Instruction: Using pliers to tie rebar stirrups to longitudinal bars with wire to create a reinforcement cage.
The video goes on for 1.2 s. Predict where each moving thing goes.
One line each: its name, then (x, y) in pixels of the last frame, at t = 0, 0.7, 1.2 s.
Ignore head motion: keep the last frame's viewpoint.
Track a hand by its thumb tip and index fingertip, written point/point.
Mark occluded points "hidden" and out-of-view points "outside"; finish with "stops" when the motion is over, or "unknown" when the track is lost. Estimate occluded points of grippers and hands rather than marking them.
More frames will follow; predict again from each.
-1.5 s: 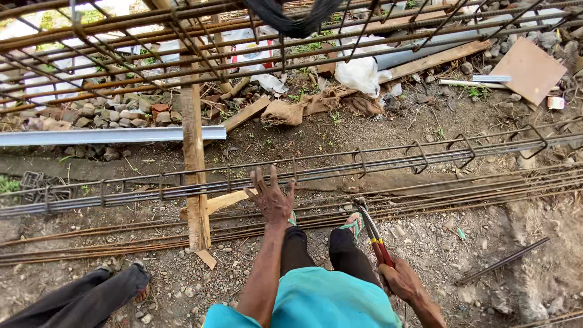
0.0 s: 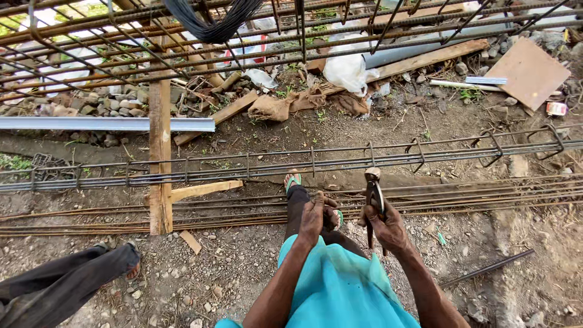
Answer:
pliers with red and yellow handles: (374, 199) (323, 176) (351, 168)
left hand: (320, 192)/(337, 206) (307, 158)/(316, 173) (308, 161)/(307, 155)
right hand: (365, 208)/(359, 204) (308, 180)/(315, 178) (345, 174)/(346, 170)

